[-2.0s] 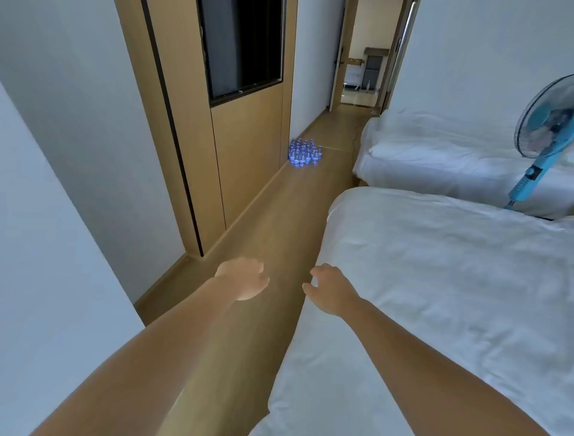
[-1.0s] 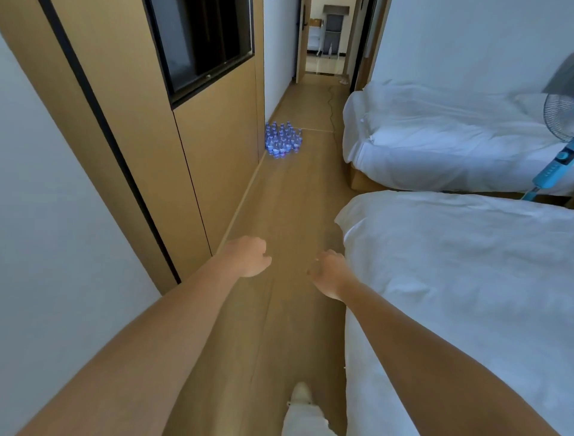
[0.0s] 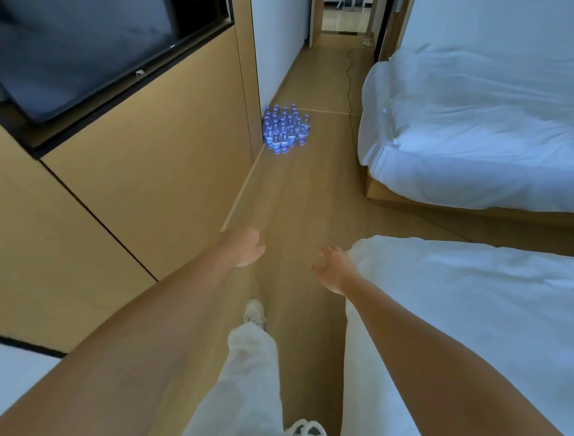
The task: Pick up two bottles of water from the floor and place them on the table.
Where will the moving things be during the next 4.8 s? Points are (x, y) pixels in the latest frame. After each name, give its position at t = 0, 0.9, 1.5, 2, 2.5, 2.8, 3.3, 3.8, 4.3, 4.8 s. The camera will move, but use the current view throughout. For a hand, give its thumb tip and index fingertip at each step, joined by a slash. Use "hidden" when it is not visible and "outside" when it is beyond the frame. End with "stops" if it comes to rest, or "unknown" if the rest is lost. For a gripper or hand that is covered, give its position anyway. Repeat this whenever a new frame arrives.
clear water bottle with purple cap: (277, 146) (277, 146) (277, 146) (277, 146) (277, 146) (277, 146) (276, 145) (279, 141) (283, 110) (276, 72)
clear water bottle with purple cap: (285, 145) (285, 145) (285, 145) (285, 145) (285, 145) (285, 145) (285, 144) (290, 143) (292, 109) (283, 68)
left hand: (263, 239)/(253, 241) (286, 120)/(282, 125) (304, 86)/(301, 92) (294, 83)/(292, 86) (280, 95)/(277, 99) (281, 123)/(276, 125) (282, 141)/(272, 140) (283, 136)/(277, 136) (287, 101)/(281, 104) (282, 63)/(277, 61)
right hand: (315, 263)/(321, 248) (317, 127)/(323, 126) (331, 86)/(334, 88) (320, 81)/(322, 83) (296, 91)/(297, 94) (289, 117)/(290, 119) (283, 138)/(286, 136) (287, 136)/(288, 135) (289, 101)/(289, 100) (283, 57)/(279, 57)

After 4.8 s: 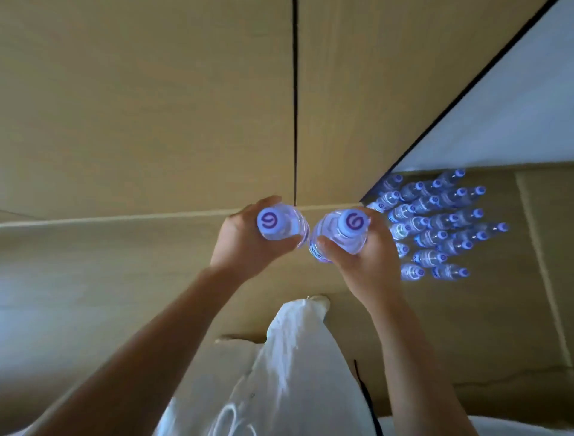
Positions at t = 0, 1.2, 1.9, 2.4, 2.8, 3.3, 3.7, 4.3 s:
clear water bottle with purple cap: (283, 226) outside outside outside outside outside outside outside
clear water bottle with purple cap: (338, 234) outside outside outside outside outside outside outside
left hand: (298, 240)/(286, 221) outside outside outside outside outside outside outside
right hand: (319, 237)/(340, 215) outside outside outside outside outside outside outside

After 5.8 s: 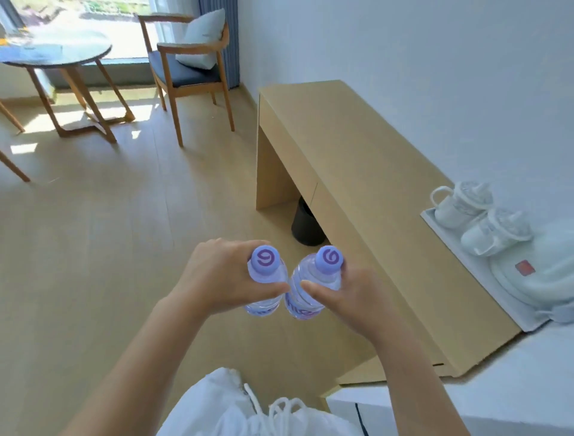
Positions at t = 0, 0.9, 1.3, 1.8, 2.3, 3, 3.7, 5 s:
clear water bottle with purple cap: (266, 281) (380, 137) (412, 127) (422, 128) (419, 128) hidden hidden hidden
clear water bottle with purple cap: (314, 283) (417, 132) (443, 128) (453, 127) (447, 120) hidden hidden hidden
left hand: (282, 285)/(267, 259) (391, 145)/(389, 133) (422, 135)/(415, 131) (435, 135)/(426, 138) (432, 162)/(426, 163) outside outside unknown
right hand: (303, 283)/(315, 271) (405, 132)/(418, 131) (438, 126)/(452, 129) (443, 126)/(450, 138) (437, 155)/(442, 162) outside outside unknown

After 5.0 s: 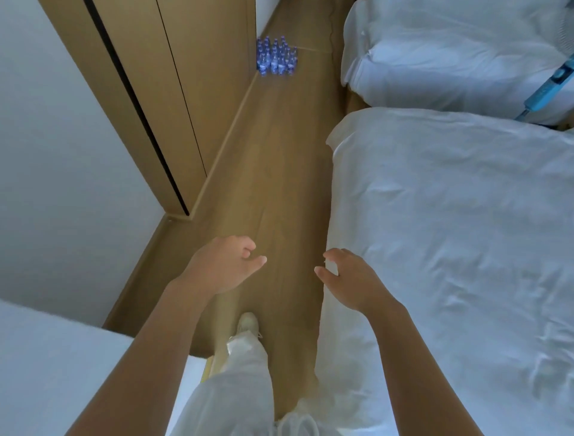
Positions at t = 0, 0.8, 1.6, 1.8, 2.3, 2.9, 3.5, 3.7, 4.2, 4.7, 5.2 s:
left hand: (266, 253)/(256, 242) (272, 94)/(266, 97) (303, 26)/(297, 30) (296, 13)/(292, 17) outside outside outside outside outside (287, 43)/(280, 46) (286, 61)/(280, 62)
right hand: (316, 262)/(321, 248) (305, 107)/(312, 108) (325, 33)/(328, 34) (318, 21)/(320, 22) (302, 0)/(305, 3) outside outside outside outside (297, 38)/(299, 41) (290, 62)/(294, 62)

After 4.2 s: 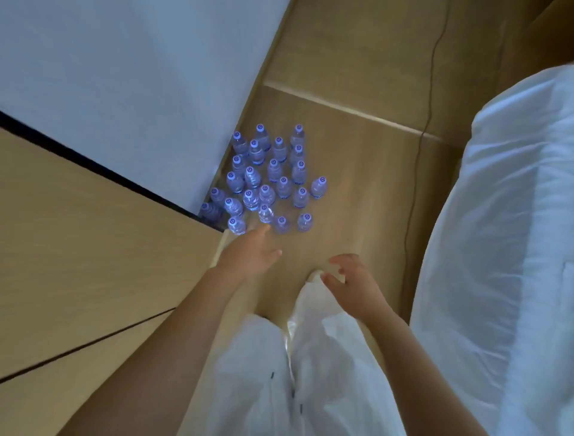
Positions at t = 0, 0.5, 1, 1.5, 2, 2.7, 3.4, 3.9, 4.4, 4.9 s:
clear water bottle with purple cap: (281, 225) (281, 225) (282, 224) (282, 224) (263, 238) outside hidden hidden hidden hidden
clear water bottle with purple cap: (305, 221) (305, 221) (305, 222) (303, 225) (291, 217) outside hidden hidden hidden hidden
left hand: (279, 249)/(269, 223) (289, 222)/(271, 216) (290, 225)/(276, 215) (290, 224)/(279, 216) (280, 235)/(266, 230) outside unknown
right hand: (323, 273)/(327, 260) (314, 229)/(323, 221) (299, 226)/(312, 210) (297, 226)/(300, 219) (281, 226)/(281, 208) outside unknown

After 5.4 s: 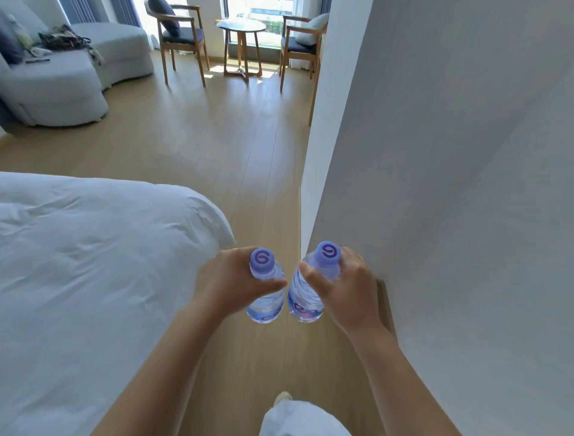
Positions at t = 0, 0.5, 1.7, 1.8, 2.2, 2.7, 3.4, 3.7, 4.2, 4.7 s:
clear water bottle with purple cap: (265, 287) (261, 176) (261, 56) (264, 48) (278, 39) (295, 26) (338, 26) (347, 31) (351, 37) (351, 37)
clear water bottle with purple cap: (312, 282) (293, 175) (278, 66) (281, 59) (293, 52) (310, 39) (349, 33) (353, 39) stops
left hand: (283, 276)/(261, 273) (274, 169)/(262, 169) (268, 54)/(260, 55) (271, 48)/(262, 46) (285, 40)/(280, 36) (300, 28)/(296, 26) (343, 27)/(340, 24) (350, 31)/(350, 33) (347, 39)/(346, 40) (326, 42)/(332, 49)
right hand: (305, 263)/(320, 263) (286, 157)/(296, 161) (276, 53)/(282, 57) (279, 48)/(284, 50) (292, 40)/(297, 45) (312, 30)/(314, 34) (352, 23)/(354, 30) (356, 32)/(358, 36) (352, 37)/(362, 41) (325, 50)/(328, 54)

